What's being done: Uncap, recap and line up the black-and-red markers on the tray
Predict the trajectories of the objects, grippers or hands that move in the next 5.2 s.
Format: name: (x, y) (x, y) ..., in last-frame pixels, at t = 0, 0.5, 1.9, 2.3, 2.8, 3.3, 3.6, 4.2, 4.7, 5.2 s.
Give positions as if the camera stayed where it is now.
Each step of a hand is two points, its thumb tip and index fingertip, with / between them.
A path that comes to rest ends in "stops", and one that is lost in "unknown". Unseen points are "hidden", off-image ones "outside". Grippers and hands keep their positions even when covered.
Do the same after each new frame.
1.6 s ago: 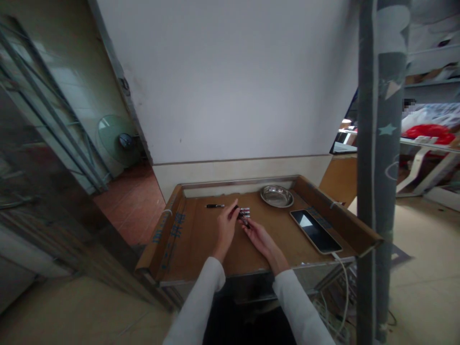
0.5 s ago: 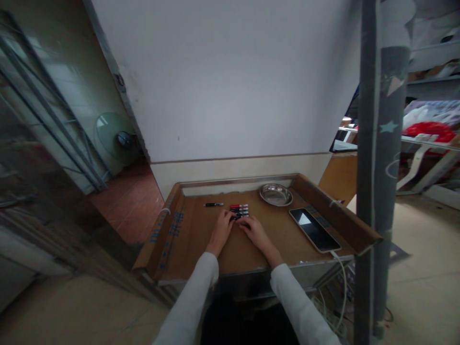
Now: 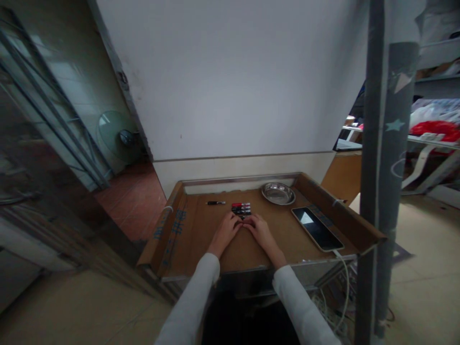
black marker with silver end: (216, 203) (216, 203) (217, 208) (237, 213) (229, 212) (238, 222) (234, 221) (240, 224) (238, 221) (241, 220)
left hand: (241, 224)/(243, 224) (236, 219)/(239, 218) (214, 212)/(217, 211) (237, 214)/(236, 207) (222, 207)/(218, 203) (237, 226)/(239, 226) (229, 224)/(235, 221) (240, 230)/(240, 230) (231, 224)/(232, 218) (237, 223)/(238, 218)
right hand: (244, 222)/(243, 223) (248, 217)/(246, 217) (251, 212)/(248, 213) (240, 214)/(239, 213) (245, 217)/(241, 215) (256, 218)/(254, 214) (241, 228)/(236, 222) (246, 228)/(245, 230) (247, 224)/(244, 224) (250, 221)/(248, 221)

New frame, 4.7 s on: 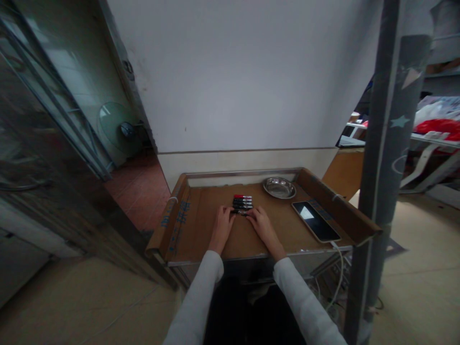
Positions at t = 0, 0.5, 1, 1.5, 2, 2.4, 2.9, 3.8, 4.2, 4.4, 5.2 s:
black marker with silver end: (240, 213) (243, 212) (244, 212) (244, 212) (244, 213) (245, 213) (245, 212) (245, 212) (244, 216) (243, 214) (226, 205)
left hand: (234, 216)/(235, 211) (239, 215)/(241, 211) (218, 210)/(220, 207) (218, 210)/(221, 208) (240, 218)/(241, 218) (242, 216)/(243, 216) (244, 212)/(245, 212) (245, 214)/(247, 211) (248, 218)/(247, 214) (247, 215)/(245, 213) (233, 206)/(235, 199)
right hand: (249, 217)/(246, 216) (252, 213)/(250, 214) (265, 211)/(264, 209) (265, 212)/(264, 212) (254, 215)/(249, 214) (254, 216)/(253, 215) (252, 211)/(250, 211) (258, 210)/(254, 208) (261, 211)/(259, 209) (260, 211)/(257, 210) (256, 214)/(250, 204)

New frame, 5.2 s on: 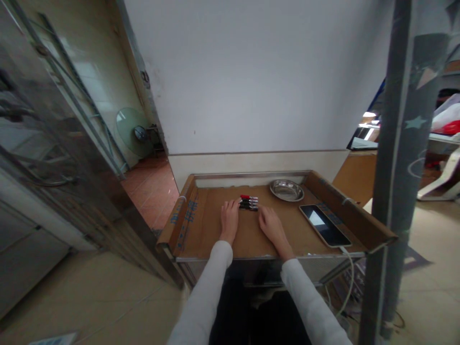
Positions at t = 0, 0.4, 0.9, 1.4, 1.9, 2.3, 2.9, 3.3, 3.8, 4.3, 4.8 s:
black marker with silver end: (249, 208) (249, 208) (249, 208) (249, 208) (250, 208) (251, 208) (249, 212) (227, 207) stops
left hand: (239, 207)/(241, 200) (232, 209)/(235, 204) (238, 210)/(242, 207) (245, 213)/(247, 213) (248, 214)/(252, 215) (247, 213)/(253, 209) (251, 214)/(253, 213) (232, 207)/(233, 206) (228, 204)/(231, 201) (218, 226)/(225, 217) (246, 213)/(249, 212)
right hand: (261, 215)/(255, 205) (264, 216)/(258, 213) (261, 216)/(257, 212) (258, 215)/(258, 215) (256, 215)/(254, 216) (259, 214)/(256, 213) (260, 214)/(256, 209) (261, 212)/(256, 200) (259, 211)/(256, 206) (259, 211)/(258, 209) (260, 209)/(259, 210)

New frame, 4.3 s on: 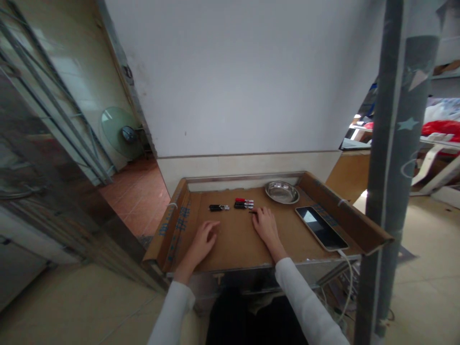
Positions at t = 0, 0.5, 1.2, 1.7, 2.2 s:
black marker with silver end: (244, 206) (244, 206) (245, 208) (245, 207) (246, 216)
left hand: (212, 233)/(219, 223) (242, 218)/(244, 217) (248, 211)/(249, 211) (243, 210)/(248, 206) (251, 217)/(252, 214)

